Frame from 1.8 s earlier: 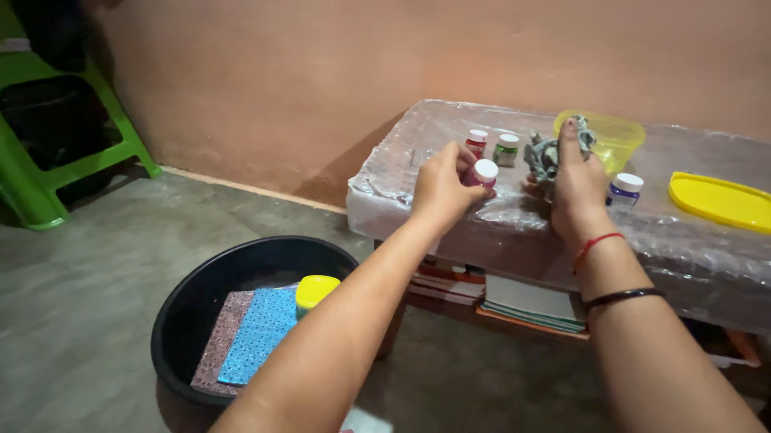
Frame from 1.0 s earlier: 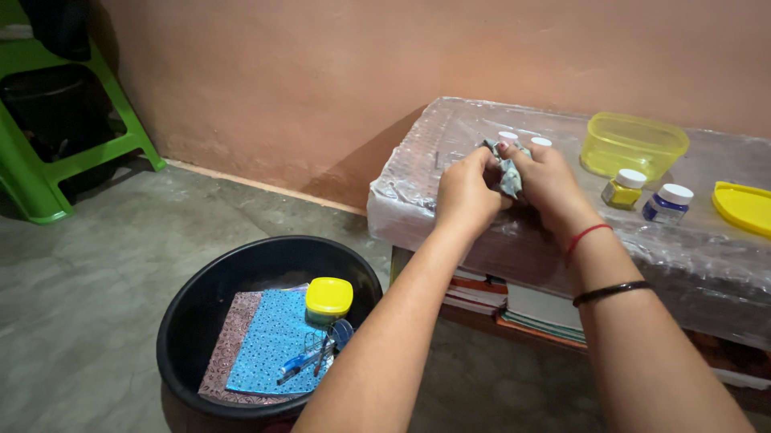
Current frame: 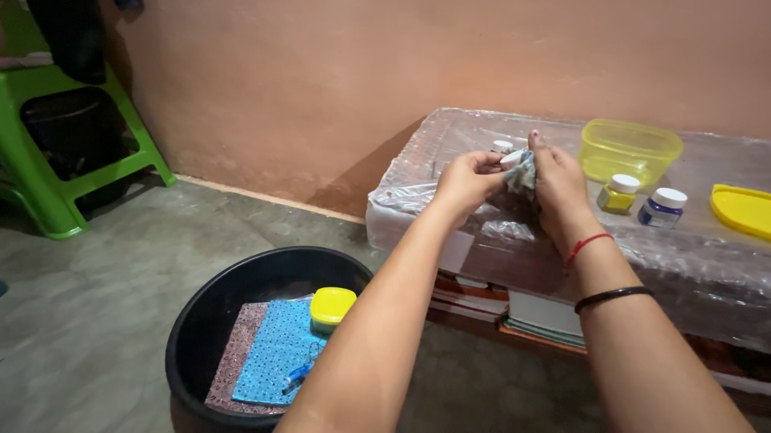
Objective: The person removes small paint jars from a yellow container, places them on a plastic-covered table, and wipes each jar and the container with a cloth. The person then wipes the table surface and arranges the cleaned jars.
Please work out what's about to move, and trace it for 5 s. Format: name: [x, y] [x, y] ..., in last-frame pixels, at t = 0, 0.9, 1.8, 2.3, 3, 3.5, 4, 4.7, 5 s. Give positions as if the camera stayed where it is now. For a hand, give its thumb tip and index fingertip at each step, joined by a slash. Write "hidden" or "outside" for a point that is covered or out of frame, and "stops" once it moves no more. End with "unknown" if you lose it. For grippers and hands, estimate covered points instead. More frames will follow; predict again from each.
pink paint jar with white cap: [514, 164] [542, 167] [528, 165] [531, 163] [518, 143] [509, 161] [575, 184] [588, 186] [588, 186]
crumpled grey cloth: [522, 178] [559, 179] [549, 184] [549, 176] [548, 163] [555, 166] [684, 176] [641, 181] [637, 179]
left hand: [508, 174]/[508, 161] [528, 180]/[538, 154] [520, 169]/[527, 149] [523, 177]/[531, 143] [506, 157]/[510, 134] [502, 163]/[501, 139] [571, 180]/[568, 162] [494, 151]/[492, 128] [500, 153]/[479, 130]
right hand: [540, 134]/[522, 152] [552, 130]/[532, 167] [550, 124]/[516, 155] [552, 120]/[527, 169] [574, 119]/[546, 153] [601, 127]/[567, 156] [759, 143]/[708, 163] [693, 142]/[649, 161] [682, 140]/[642, 165]

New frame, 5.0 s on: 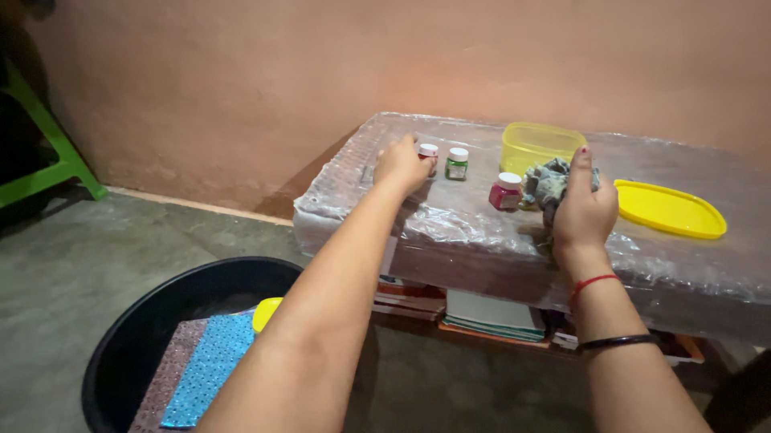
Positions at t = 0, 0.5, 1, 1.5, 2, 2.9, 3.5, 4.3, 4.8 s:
red paint jar with white cap: [428, 159] [438, 137] [453, 177] [429, 195] [435, 254] [454, 364] [437, 374] [457, 231] [473, 179]
crumpled grey cloth: [552, 185] [545, 185] [532, 183] [462, 203] [474, 262] [510, 294] [481, 289] [523, 217] [534, 189]
left hand: [433, 161]/[413, 138] [453, 144]/[433, 126] [449, 187]/[451, 164] [437, 210]/[439, 183] [433, 268]/[445, 220] [464, 349]/[467, 291] [477, 353]/[425, 295] [470, 238]/[450, 201] [480, 185]/[473, 164]
right hand: [586, 148]/[556, 171] [574, 148]/[552, 175] [556, 149]/[548, 168] [450, 171]/[440, 188] [456, 197]/[437, 251] [498, 259]/[481, 302] [455, 267]/[472, 289] [531, 178]/[519, 194] [527, 162]/[522, 184]

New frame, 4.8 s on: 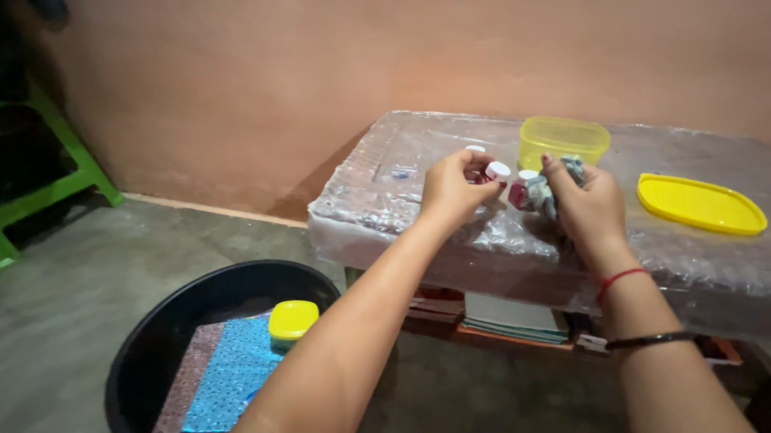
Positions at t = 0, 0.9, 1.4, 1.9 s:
green paint jar with white cap: [475, 152] [469, 157] [512, 177] [517, 235]
crumpled grey cloth: [554, 186] [550, 186] [561, 179] [538, 256]
left hand: [499, 183]/[490, 162] [471, 166]/[464, 146] [505, 192]/[499, 166] [500, 252]/[515, 209]
right hand: [547, 159]/[542, 181] [545, 160]/[546, 184] [578, 145]/[562, 156] [526, 179]/[492, 208]

